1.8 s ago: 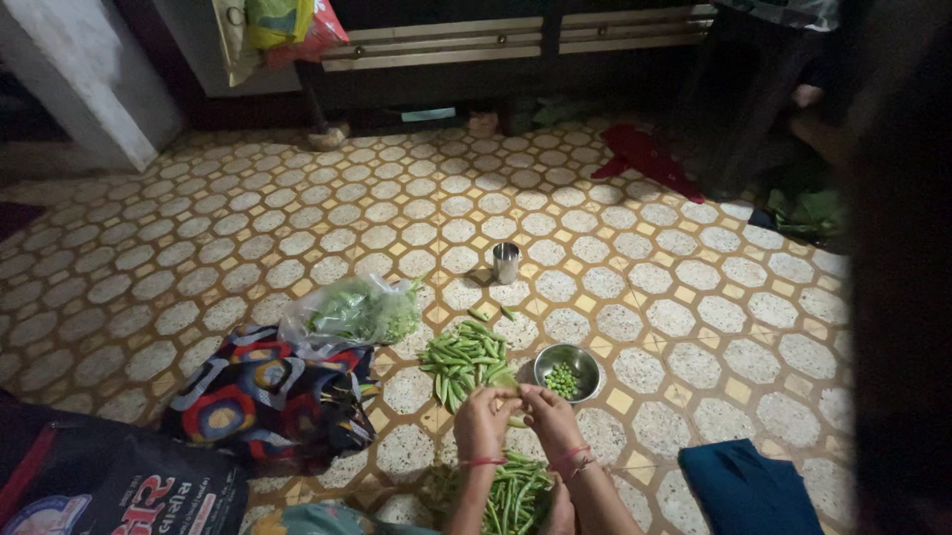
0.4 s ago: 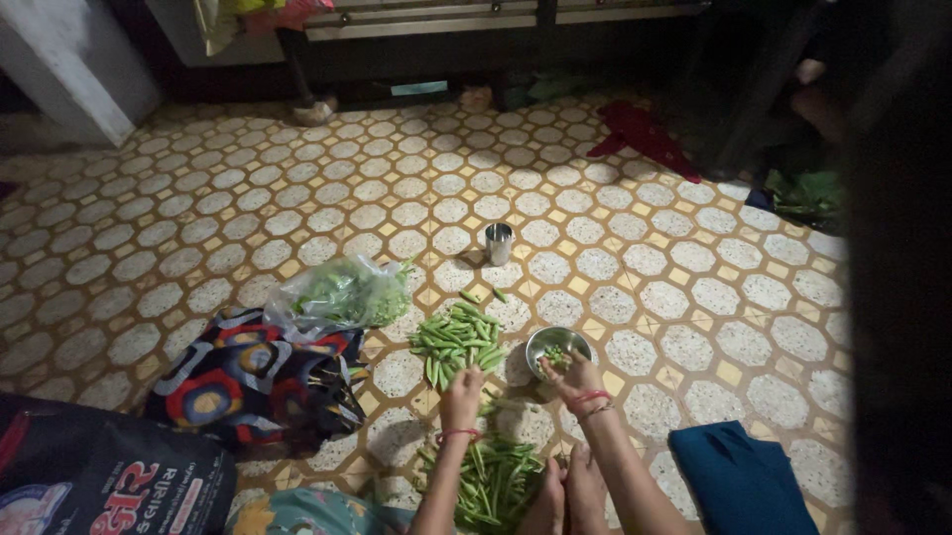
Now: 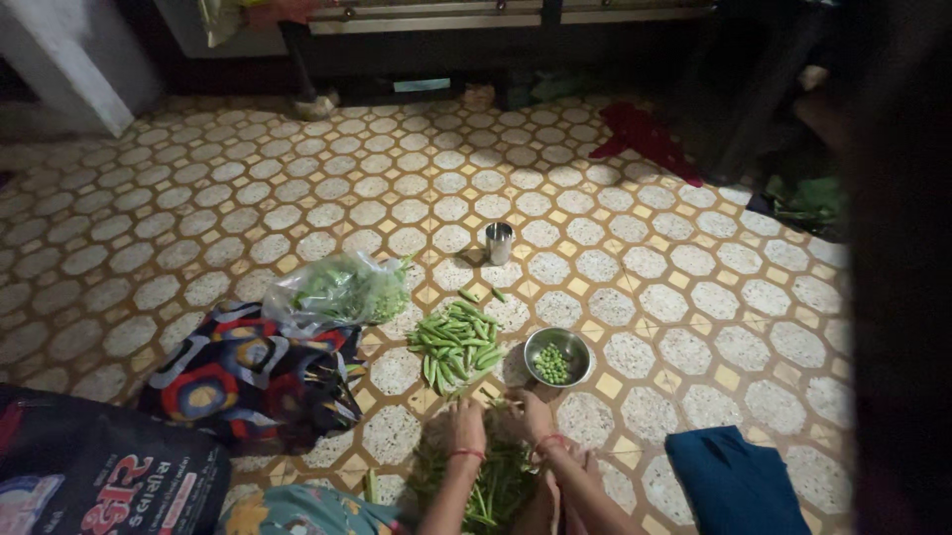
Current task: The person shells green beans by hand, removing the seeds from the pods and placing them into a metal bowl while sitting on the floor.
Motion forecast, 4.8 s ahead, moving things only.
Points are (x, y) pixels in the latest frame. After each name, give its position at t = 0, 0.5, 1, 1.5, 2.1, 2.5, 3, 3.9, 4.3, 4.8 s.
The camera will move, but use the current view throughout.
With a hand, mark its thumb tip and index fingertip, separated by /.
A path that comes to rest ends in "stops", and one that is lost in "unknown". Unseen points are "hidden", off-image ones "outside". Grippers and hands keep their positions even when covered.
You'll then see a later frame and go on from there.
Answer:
green bean pod: hidden hidden (465, 362) (490, 395) (501, 387) (506, 377) (507, 374) (512, 370) (499, 377) (501, 376)
left hand: (475, 412)/(478, 406) (465, 419)/(462, 421) (464, 372)/(466, 372) (487, 402)/(485, 397) (497, 396)/(492, 386) (505, 375)/(510, 383) (500, 376)/(511, 381) (508, 379)/(499, 358) (501, 392)/(496, 373) (498, 389)/(500, 371)
right hand: (504, 409)/(508, 388) (499, 430)/(503, 423) (517, 401)/(522, 392) (497, 404)/(498, 398) (514, 388)/(513, 382) (515, 380)/(513, 369) (515, 371)/(505, 371) (522, 372)/(512, 373) (506, 382)/(507, 378) (506, 381)/(506, 383)

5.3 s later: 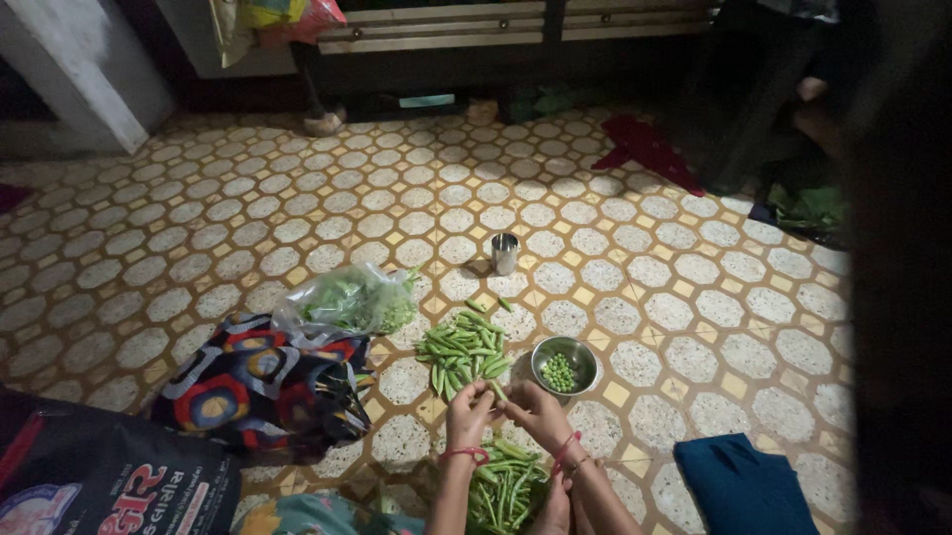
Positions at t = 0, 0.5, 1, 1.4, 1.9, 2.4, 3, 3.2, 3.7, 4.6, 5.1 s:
left hand: (490, 391)/(494, 383) (495, 391)/(491, 382) (462, 378)/(471, 374) (501, 392)/(495, 395) (492, 386)/(490, 389) (500, 394)/(496, 395) (505, 382)/(501, 385) (512, 393)/(505, 390) (511, 395)/(505, 394) (512, 400)/(509, 395) (515, 406)/(509, 402)
right hand: (503, 405)/(504, 395) (512, 397)/(509, 399) (513, 395)/(513, 402) (511, 396)/(514, 403) (511, 396)/(511, 402) (517, 396)/(508, 403) stops

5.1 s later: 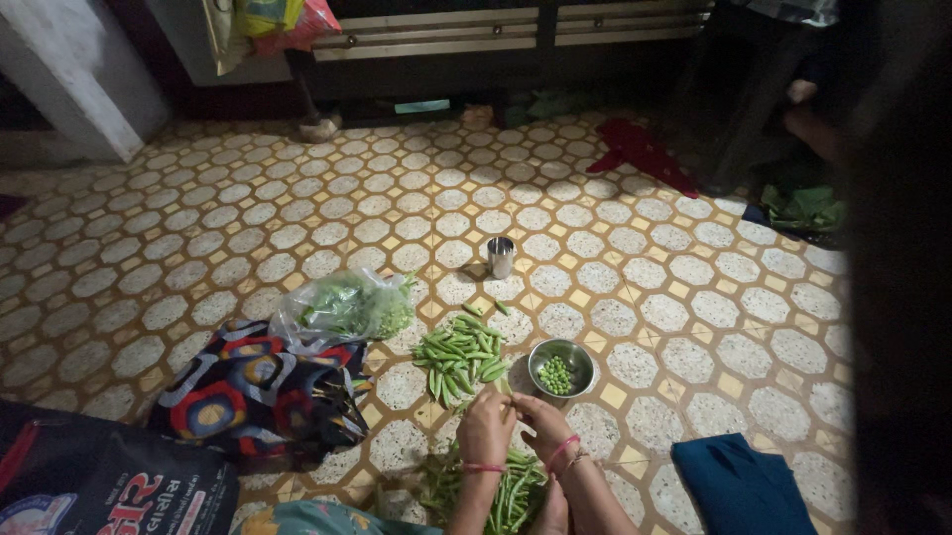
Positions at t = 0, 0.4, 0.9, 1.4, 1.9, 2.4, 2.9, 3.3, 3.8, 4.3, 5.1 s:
green bean pod: (504, 394) (505, 405) (546, 396) (568, 379) (550, 386) (543, 362) hidden hidden hidden hidden hidden
green bean pod: hidden hidden hidden hidden (475, 349) (510, 360) (513, 385) (503, 390) (459, 375) (498, 388) (502, 405)
left hand: (512, 409)/(506, 405) (502, 399)/(498, 415) (521, 358)/(532, 359) (533, 348)/(538, 349) (487, 357)/(489, 351) (506, 377)/(506, 364) (504, 396)/(508, 389) (500, 387)/(504, 385) (459, 374)/(464, 365) (494, 387)/(497, 380) (494, 396)/(498, 394)
right hand: (517, 396)/(514, 398) (509, 403)/(505, 402) (544, 392)/(551, 388) (567, 377)/(566, 377) (549, 386)/(550, 384) (538, 385)/(542, 359) (523, 398)/(524, 389) (510, 390)/(519, 385) (499, 458)/(496, 456) (504, 394)/(502, 392) (506, 395)/(505, 403)

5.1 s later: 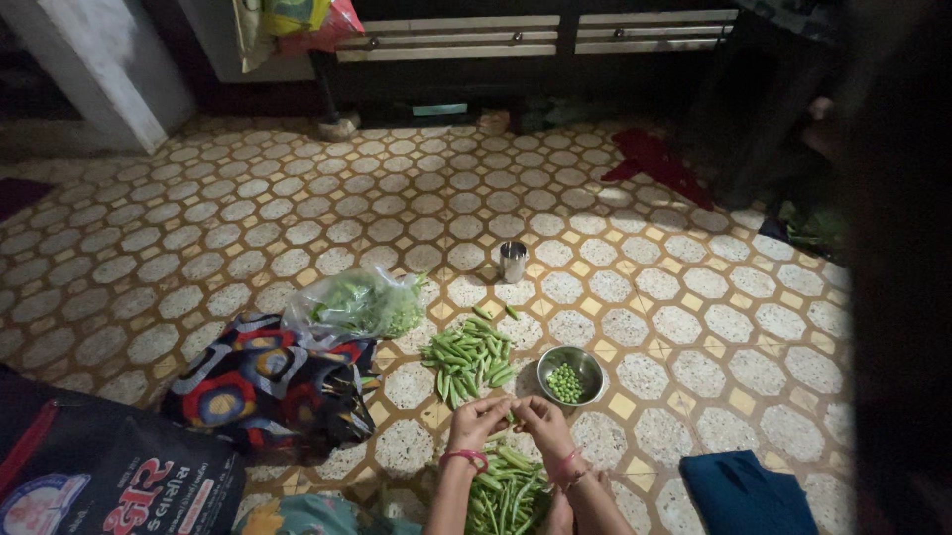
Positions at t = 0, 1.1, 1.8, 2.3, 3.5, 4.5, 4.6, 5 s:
green bean pod: hidden hidden hidden hidden (477, 292) (515, 315) (529, 329) (519, 348)
left hand: (505, 403)/(508, 402) (503, 410)/(506, 406) (514, 424)/(507, 418) (463, 392)/(472, 386) (487, 300)/(487, 300) (519, 319)/(515, 314) (526, 333)/(518, 324) (518, 352)/(515, 341)
right hand: (516, 403)/(515, 411) (519, 408)/(518, 412) (520, 410)/(521, 415) (510, 430)/(515, 422) (579, 319)/(572, 321) (554, 328)/(551, 325) (548, 332)/(546, 326) (530, 349)/(528, 349)

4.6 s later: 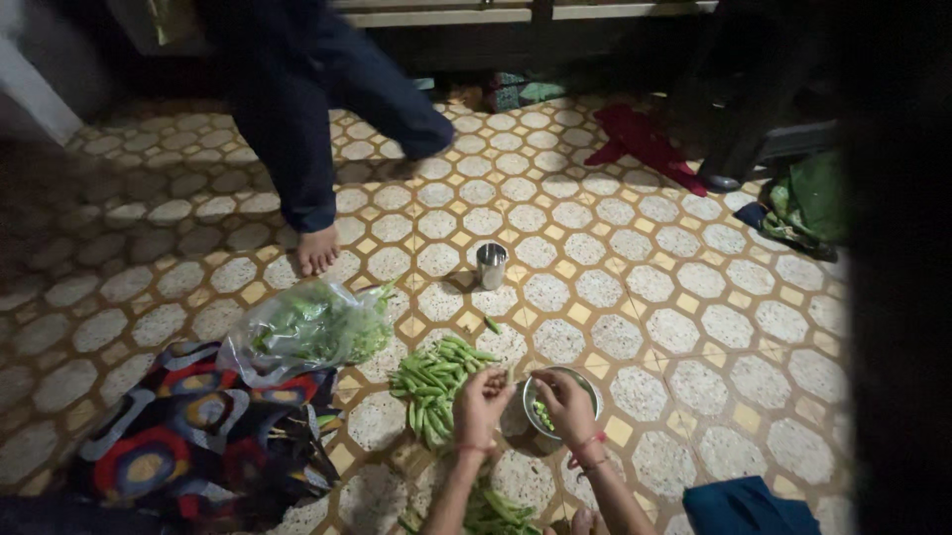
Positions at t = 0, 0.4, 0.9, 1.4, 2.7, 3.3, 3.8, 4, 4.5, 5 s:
green bean pod: (515, 382) (504, 415) (505, 418) (502, 422) (502, 439) stops
left hand: (512, 387)/(502, 375) (503, 428)/(498, 413) (498, 436)/(497, 419) (501, 435)/(499, 425) (487, 433)/(493, 428) (492, 440)/(488, 433) (489, 426)/(489, 428) stops
right hand: (539, 385)/(536, 376) (518, 412)/(515, 408) (514, 410)/(507, 412) (514, 431)/(509, 425) (521, 444)/(515, 455) (525, 441)/(519, 450) (518, 447)/(511, 447) (514, 448)/(506, 451) (512, 447)/(506, 451) (507, 450)/(500, 453)

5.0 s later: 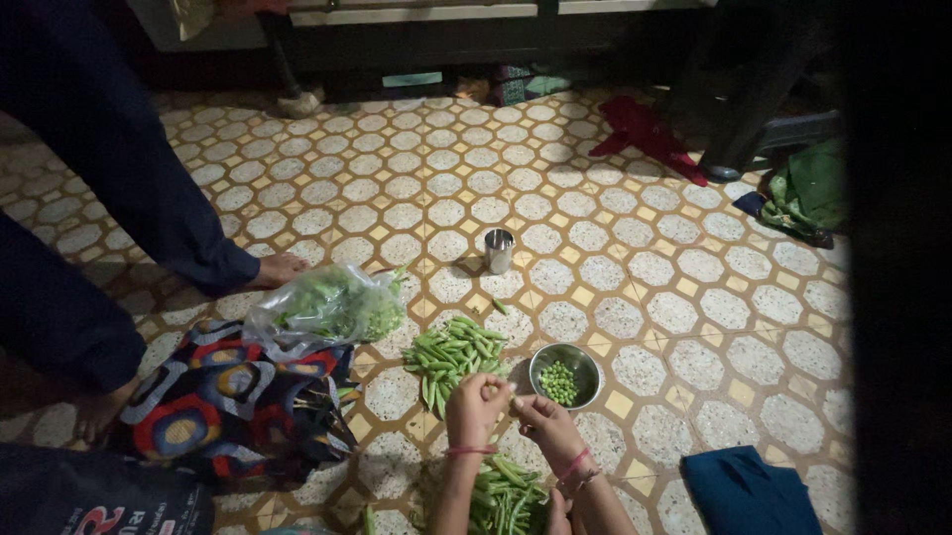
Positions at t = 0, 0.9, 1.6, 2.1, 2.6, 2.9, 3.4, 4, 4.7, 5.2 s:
green bean pod: (512, 391) (515, 400) (507, 418) (507, 426) (507, 458) (501, 440) hidden hidden hidden hidden
left hand: (507, 385)/(500, 388) (510, 393)/(507, 404) (503, 408)/(501, 423) (498, 425)/(492, 429) (497, 466)/(505, 463) (484, 443)/(492, 436) (461, 426)/(463, 428) (490, 432)/(491, 423) (507, 453)/(501, 438) (497, 438)/(499, 427)
right hand: (519, 404)/(513, 407) (522, 404)/(518, 405) (523, 419)/(517, 426) (526, 417)/(514, 419) (511, 440)/(502, 445) (519, 436)/(511, 435) (600, 408)/(571, 408) (514, 440)/(509, 428) stops

